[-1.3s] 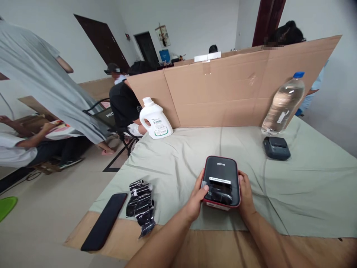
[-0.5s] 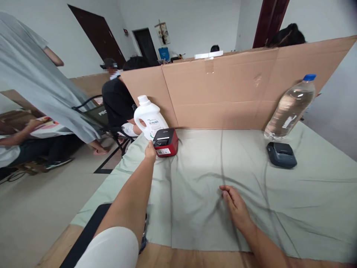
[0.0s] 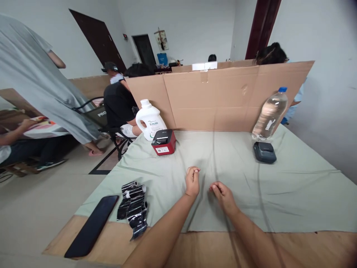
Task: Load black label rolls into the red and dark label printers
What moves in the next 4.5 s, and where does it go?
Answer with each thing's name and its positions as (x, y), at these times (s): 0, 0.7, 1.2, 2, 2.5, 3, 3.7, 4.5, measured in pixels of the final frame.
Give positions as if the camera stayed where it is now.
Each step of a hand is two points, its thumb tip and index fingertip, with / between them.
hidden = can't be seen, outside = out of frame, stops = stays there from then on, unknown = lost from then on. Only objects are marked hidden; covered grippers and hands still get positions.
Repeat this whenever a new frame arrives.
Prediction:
dark label printer: (264, 152) (263, 149) (209, 172) (207, 184) (209, 184) (209, 185) (209, 187) (208, 195)
left hand: (196, 169)/(199, 171) (202, 176)/(203, 179) (197, 177)/(198, 166) (204, 182)/(200, 166) (201, 181)/(202, 168) (201, 180)/(201, 168) (201, 182)/(205, 170) (202, 178)/(202, 185)
right hand: (213, 187)/(210, 192) (254, 154)/(267, 146) (208, 183)/(216, 164) (211, 180)/(215, 169) (210, 180)/(216, 168) (213, 187)/(216, 168) (221, 173)/(217, 176) (216, 175)/(220, 186)

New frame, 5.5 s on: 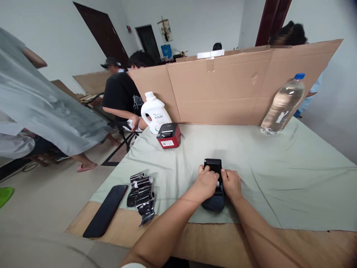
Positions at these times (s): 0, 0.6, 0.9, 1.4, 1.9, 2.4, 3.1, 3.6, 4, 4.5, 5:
white roll with black label strip: hidden (213, 183) (216, 183) (217, 183) (171, 198) (159, 200) stops
black label roll: (146, 206) (146, 206) (146, 206) (146, 206) (146, 206) (146, 206) (144, 211) (202, 209) (215, 192) stops
left hand: (225, 183)/(221, 186) (211, 183)/(217, 179) (214, 186)/(217, 185) (213, 183)/(215, 181) (172, 199)/(178, 193) (152, 191)/(155, 192) (139, 215)/(151, 207) (200, 196)/(200, 191) (205, 187)/(212, 182) (203, 191)/(213, 187) (201, 191)/(206, 191)
right hand: (222, 169)/(222, 178) (222, 169)/(222, 178) (222, 169)/(222, 178) (222, 169)/(222, 178) (222, 169)/(222, 178) (222, 169)/(222, 178) (222, 169)/(222, 178) (222, 169)/(221, 178) (222, 169)/(221, 178) (222, 169)/(221, 177) (231, 167)/(220, 165)

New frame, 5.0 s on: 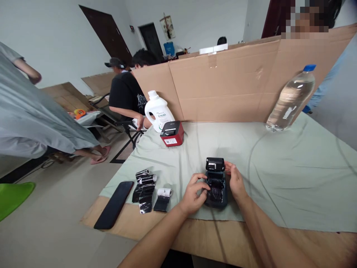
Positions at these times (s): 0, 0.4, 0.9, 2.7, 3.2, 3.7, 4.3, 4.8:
red and black label printer: (172, 134) (172, 134) (172, 134) (172, 134) (172, 134) (172, 129) (180, 137) (223, 176)
dark label printer: (216, 186) (216, 188) (215, 191) (267, 145) (285, 145) stops
black label roll: (216, 189) (216, 198) (216, 198) hidden hidden hidden hidden hidden
left hand: (204, 189)/(209, 188) (211, 173)/(208, 171) (214, 183)/(213, 172) (210, 173)/(207, 173) (211, 177)/(209, 176) (186, 136)/(173, 129) (184, 137)/(172, 131) (233, 200)/(213, 174)
right hand: (234, 165)/(223, 163) (225, 167)/(225, 174) (222, 169)/(220, 173) (271, 145)/(271, 146) unknown

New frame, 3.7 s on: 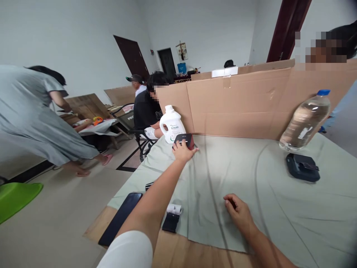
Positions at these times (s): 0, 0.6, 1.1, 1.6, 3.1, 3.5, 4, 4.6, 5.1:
red and black label printer: (185, 142) (192, 150) (240, 197) (235, 196) stops
black label roll: hidden hidden hidden hidden (236, 198) (239, 199) (248, 198) (186, 202) (197, 200)
left hand: (198, 150)/(186, 142) (197, 151)/(185, 144) (252, 227)/(229, 193) (237, 217)/(221, 195) (223, 186)/(226, 178) (235, 197)/(238, 191) (237, 196)/(236, 185) (174, 188)/(176, 181) (155, 197)/(163, 189)

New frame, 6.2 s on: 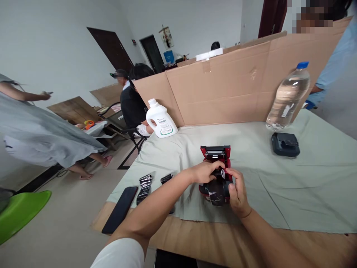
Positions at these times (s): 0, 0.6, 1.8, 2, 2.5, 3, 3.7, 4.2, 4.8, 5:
red and black label printer: (216, 177) (216, 177) (215, 175) (214, 176) (216, 178) (216, 176) (217, 178) (216, 174) (172, 140) (172, 141)
black label roll: (218, 183) (215, 183) (215, 185) (214, 186) (215, 193) (215, 189) (216, 186) (216, 186) hidden hidden
left hand: (215, 178)/(225, 168) (218, 177)/(223, 172) (209, 180)/(213, 172) (203, 156)/(203, 144) (201, 187)/(209, 175) (202, 188)/(209, 176) (200, 185)/(204, 170) (199, 177)/(201, 165) (161, 139)/(166, 140) (158, 139)/(163, 140)
right hand: (231, 184)/(227, 172) (231, 184)/(227, 172) (220, 195)/(219, 192) (221, 196)/(219, 194) (224, 194)/(220, 192) (223, 187)/(221, 180) (235, 171)/(231, 170) (234, 173)/(229, 168) (219, 178)/(218, 177) (219, 179)/(218, 177)

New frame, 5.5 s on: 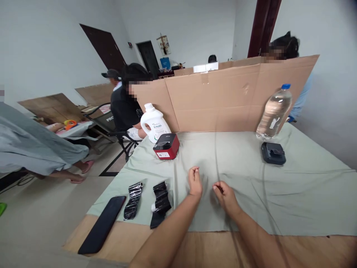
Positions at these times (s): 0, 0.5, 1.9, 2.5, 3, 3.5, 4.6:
dark label printer: (273, 153) (273, 153) (212, 185) (214, 183) (214, 184) stops
left hand: (196, 168)/(198, 167) (204, 175)/(204, 176) (210, 186)/(203, 167) (204, 180)/(204, 166) (205, 178)/(204, 167) (205, 178)/(205, 167) (205, 178)/(208, 170)
right hand: (214, 186)/(214, 189) (245, 160)/(247, 154) (212, 182)/(220, 168) (215, 179)/(220, 167) (216, 182)/(221, 168) (220, 180)/(220, 168) (223, 174)/(221, 173)

